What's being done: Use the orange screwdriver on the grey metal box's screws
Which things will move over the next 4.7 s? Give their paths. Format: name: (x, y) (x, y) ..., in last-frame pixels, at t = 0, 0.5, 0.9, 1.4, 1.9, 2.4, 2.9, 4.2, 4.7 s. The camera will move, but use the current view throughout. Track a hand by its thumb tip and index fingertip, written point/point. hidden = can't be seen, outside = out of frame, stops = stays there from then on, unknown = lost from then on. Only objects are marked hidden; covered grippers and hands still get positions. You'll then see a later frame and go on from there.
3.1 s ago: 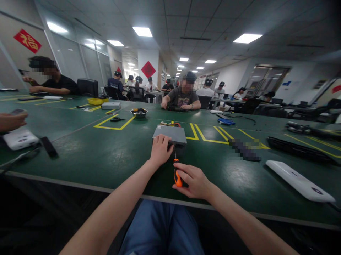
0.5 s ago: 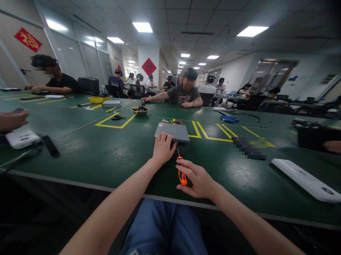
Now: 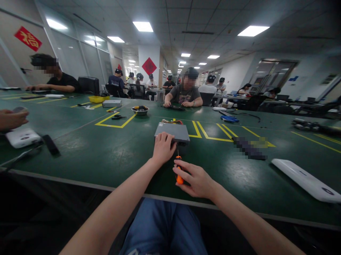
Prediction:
orange and black screwdriver: (179, 167) (183, 168) (194, 167) (188, 167) (186, 169) (189, 167) stops
right hand: (178, 184)/(175, 172) (180, 182)/(178, 171) (191, 176)/(187, 169) (189, 184)/(184, 169) (181, 187)/(181, 171) (186, 182)/(186, 171) (186, 181)/(188, 170) (186, 180)/(186, 169) (185, 175)/(186, 168)

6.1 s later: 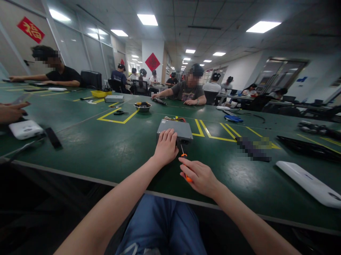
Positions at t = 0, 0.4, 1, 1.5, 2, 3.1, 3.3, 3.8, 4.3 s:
left hand: (176, 146)/(178, 135) (176, 144)/(179, 135) (182, 147)/(183, 147) (177, 141)/(180, 134) (175, 137)/(178, 136) (176, 139)/(177, 134) stops
right hand: (185, 174)/(180, 170) (184, 176)/(181, 165) (185, 176)/(185, 163) (182, 179)/(184, 169) (184, 180)/(186, 167) (183, 182)/(185, 165) (184, 180)/(179, 166) (178, 183)/(174, 168) (181, 178)/(183, 163)

